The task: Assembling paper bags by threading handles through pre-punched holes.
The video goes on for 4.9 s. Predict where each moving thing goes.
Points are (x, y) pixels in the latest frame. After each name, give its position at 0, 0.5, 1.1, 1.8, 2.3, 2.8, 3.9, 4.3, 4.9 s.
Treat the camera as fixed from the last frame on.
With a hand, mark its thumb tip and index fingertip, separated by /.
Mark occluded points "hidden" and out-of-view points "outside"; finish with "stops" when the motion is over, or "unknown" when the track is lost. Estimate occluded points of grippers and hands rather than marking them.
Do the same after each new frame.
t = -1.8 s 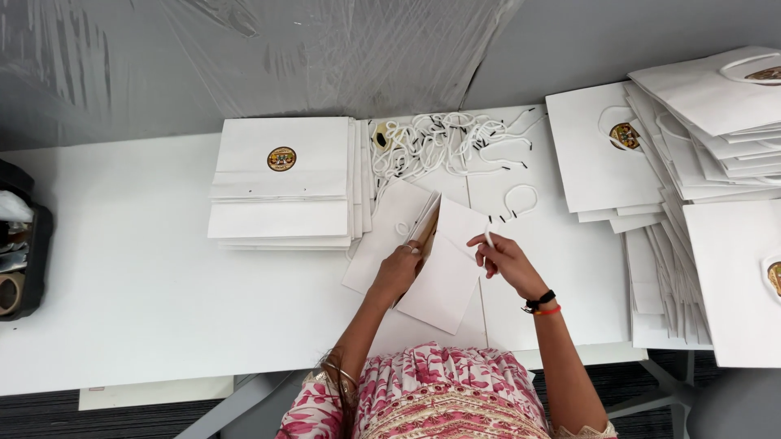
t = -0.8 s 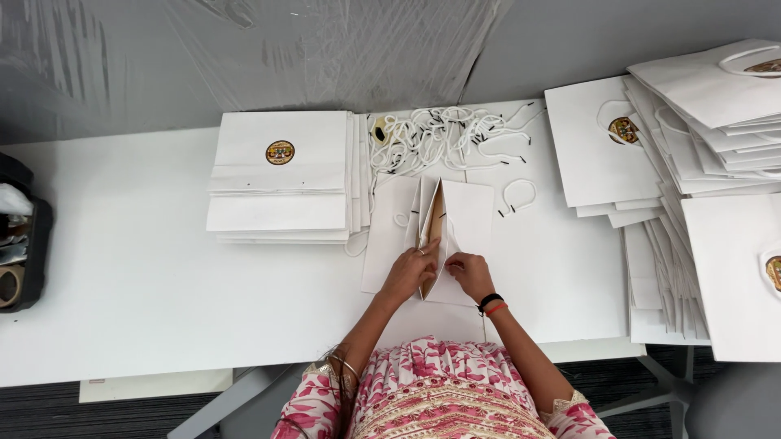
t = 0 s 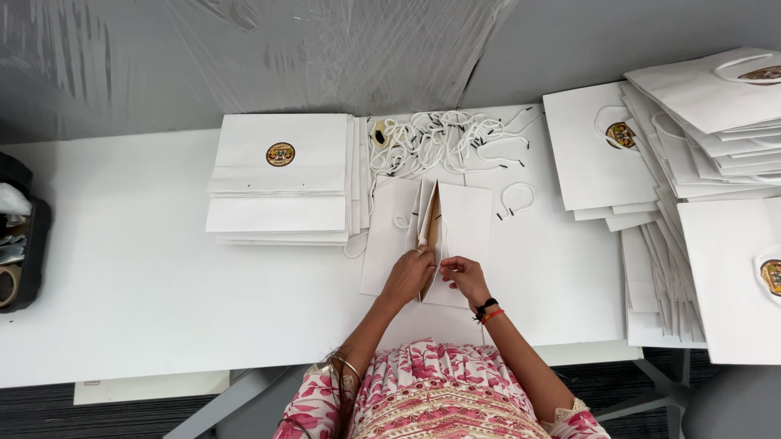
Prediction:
white paper bag with round logo: (430, 246) (431, 245) (433, 243) (434, 246) (427, 245) (429, 245) (556, 288) (525, 277) (478, 269)
white handle cord with black tips: (444, 244) (445, 248) (451, 255) (456, 262) stops
left hand: (434, 269)/(431, 266) (424, 268)/(415, 270) (427, 268)/(422, 266) (430, 262)/(423, 246) (449, 270)/(451, 237) (467, 294)/(461, 251) (429, 251)/(424, 236) (431, 254)/(428, 242) (426, 279)/(415, 256)
right hand: (443, 271)/(442, 267) (450, 265)/(442, 261) (471, 261)/(476, 250) (484, 246)/(484, 244) (482, 263)/(483, 248) (486, 263)/(486, 248) (574, 350)/(568, 345) (574, 331)/(572, 322) (551, 262)/(552, 238)

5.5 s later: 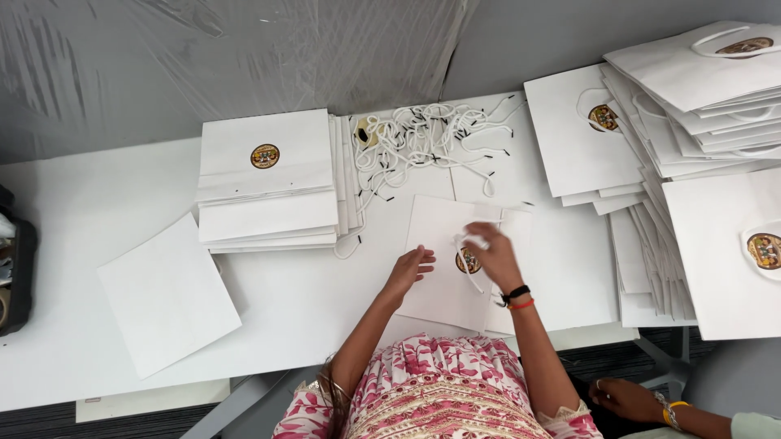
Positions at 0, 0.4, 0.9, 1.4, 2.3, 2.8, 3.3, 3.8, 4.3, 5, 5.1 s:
white paper bag with round logo: (464, 263) (464, 263) (464, 263) (514, 260) (556, 278) (546, 274) stops
white handle cord with black tips: (470, 246) (428, 308) (432, 321) (394, 210) (398, 243) (395, 245) (383, 244) (387, 247) (391, 248) stops
left hand: (424, 250)/(429, 253) (413, 237)/(416, 230) (423, 319)/(433, 309) (393, 217)/(394, 223) (400, 242)/(409, 244) (397, 245)/(404, 246) (389, 240)/(401, 255) (394, 248)/(402, 250) stops
right hand: (466, 243)/(466, 230) (493, 253)/(495, 249) (487, 271)/(530, 255) (547, 292)/(552, 289) (575, 330)/(568, 331) (573, 280)/(602, 271) (511, 205)/(507, 201) (511, 212)/(519, 193) (498, 201)/(498, 196) (483, 295)/(494, 249) (485, 294)/(499, 249)

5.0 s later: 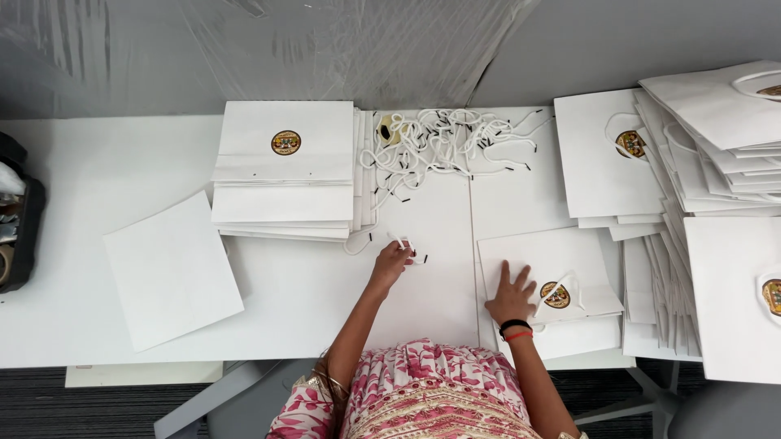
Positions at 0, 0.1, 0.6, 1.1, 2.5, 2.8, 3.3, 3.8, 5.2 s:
white paper bag with round logo: (552, 293) (552, 293) (564, 279) stops
white paper bag with round logo: (284, 160) (284, 160) (284, 160) (284, 160) (417, 252) (450, 250) (450, 249) (449, 249) (421, 266)
white handle cord with black tips: (404, 248) (405, 249) (430, 246) (439, 230) (495, 243) (452, 265) (439, 270) (435, 269) (455, 253)
left hand: (409, 249)/(411, 249) (409, 250)/(412, 250) (428, 238)/(433, 239) (345, 189)/(338, 172) (432, 302)/(440, 303) (411, 274)/(420, 274) (411, 262)/(413, 258) (418, 268)/(422, 265) (409, 243)/(407, 237)
right hand: (487, 306)/(503, 261) (489, 306)/(508, 262) (434, 254)/(431, 234) (451, 237)/(454, 231) (494, 239)/(492, 235) (447, 265)/(443, 260) (429, 272)/(428, 266) (427, 270)/(428, 267) (484, 245)/(474, 242)

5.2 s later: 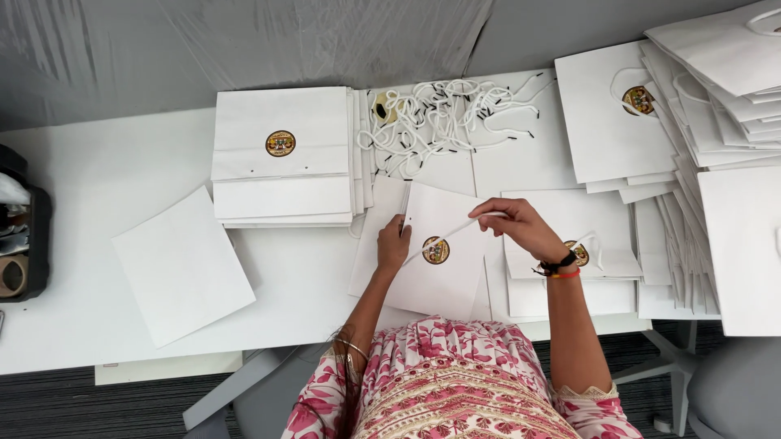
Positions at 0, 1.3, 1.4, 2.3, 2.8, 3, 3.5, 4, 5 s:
white paper bag with round logo: (571, 252) (571, 252) (571, 252) (571, 252) (571, 252) (571, 252) (571, 252) (571, 252) (552, 252)
white handle cord with black tips: (451, 232) (415, 251) (415, 251) (417, 248) (417, 233) (420, 235) (424, 248) (441, 244) (465, 232)
left hand: (408, 226)/(406, 219) (405, 224)/(408, 214) (405, 223)/(407, 212) (408, 223)/(411, 223) (403, 223)/(403, 224) (402, 224)/(403, 225) (399, 222)/(402, 223) (409, 249)/(396, 234) (399, 246)/(391, 236)
right hand: (481, 221)/(470, 219) (425, 224)/(426, 222) (422, 226)/(422, 223) (417, 225)/(419, 221) (420, 229)/(414, 221) (418, 230)/(412, 221) (431, 232)/(413, 222) (453, 238)/(446, 225) (553, 284)/(566, 299)

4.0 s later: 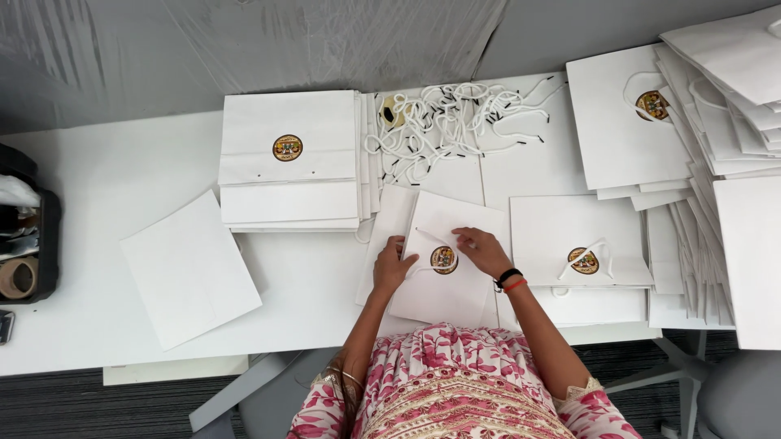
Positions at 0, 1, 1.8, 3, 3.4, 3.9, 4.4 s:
white paper bag with round logo: (580, 259) (568, 261) (575, 279) outside stops
white paper bag with round logo: (434, 256) (425, 256) (424, 256) (448, 248) (462, 234) (447, 251) (453, 252)
white handle cord with black tips: (449, 254) (436, 194) stops
left hand: (416, 256)/(403, 241) (405, 252)/(397, 242) (405, 251)/(397, 242) (431, 247)/(424, 229) (442, 234)/(435, 225) (452, 258)/(451, 228) (451, 235)/(440, 233)
right hand: (460, 246)/(453, 233) (561, 293)/(573, 308) (539, 324)/(584, 344) (652, 252)/(680, 243) (448, 285)/(461, 237) (487, 260)/(472, 233) (467, 246)/(471, 214)

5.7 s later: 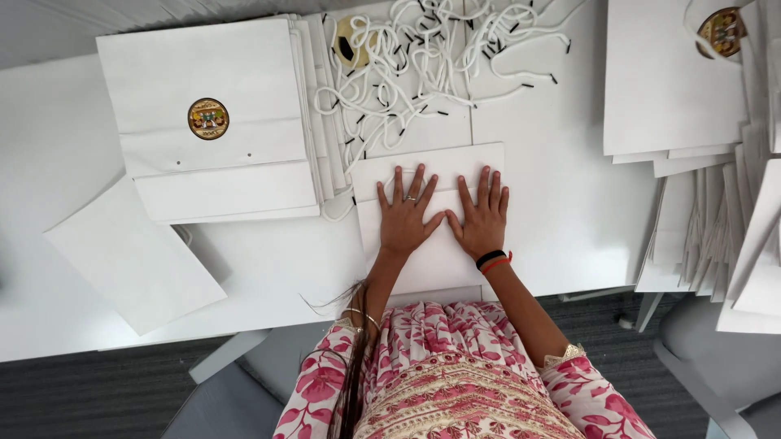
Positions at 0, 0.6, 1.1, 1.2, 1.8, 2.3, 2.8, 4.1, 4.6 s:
white paper bag with round logo: (432, 221) (442, 236) (435, 232) (427, 230) (428, 244) (428, 243) (427, 247) (421, 245) (425, 236)
white handle cord with black tips: (390, 132) (411, 148) (461, 153) (516, 178) (497, 261) (491, 238) (469, 241) (456, 196) (485, 196)
left hand: (445, 215)/(436, 178) (451, 229)/(461, 211) (439, 227)/(455, 205) (432, 224)/(449, 202) (448, 222)/(449, 217) (447, 229)/(442, 222) (456, 233)/(453, 205) (442, 242)/(438, 216) (436, 231)/(448, 215)
right hand: (448, 211)/(462, 179) (446, 164)/(424, 149) (513, 162)/(512, 157) (552, 182)/(554, 177) (466, 232)/(465, 226) (493, 213)/(491, 208) (461, 231)/(459, 226) (461, 169)/(455, 170) (495, 177)/(491, 173)

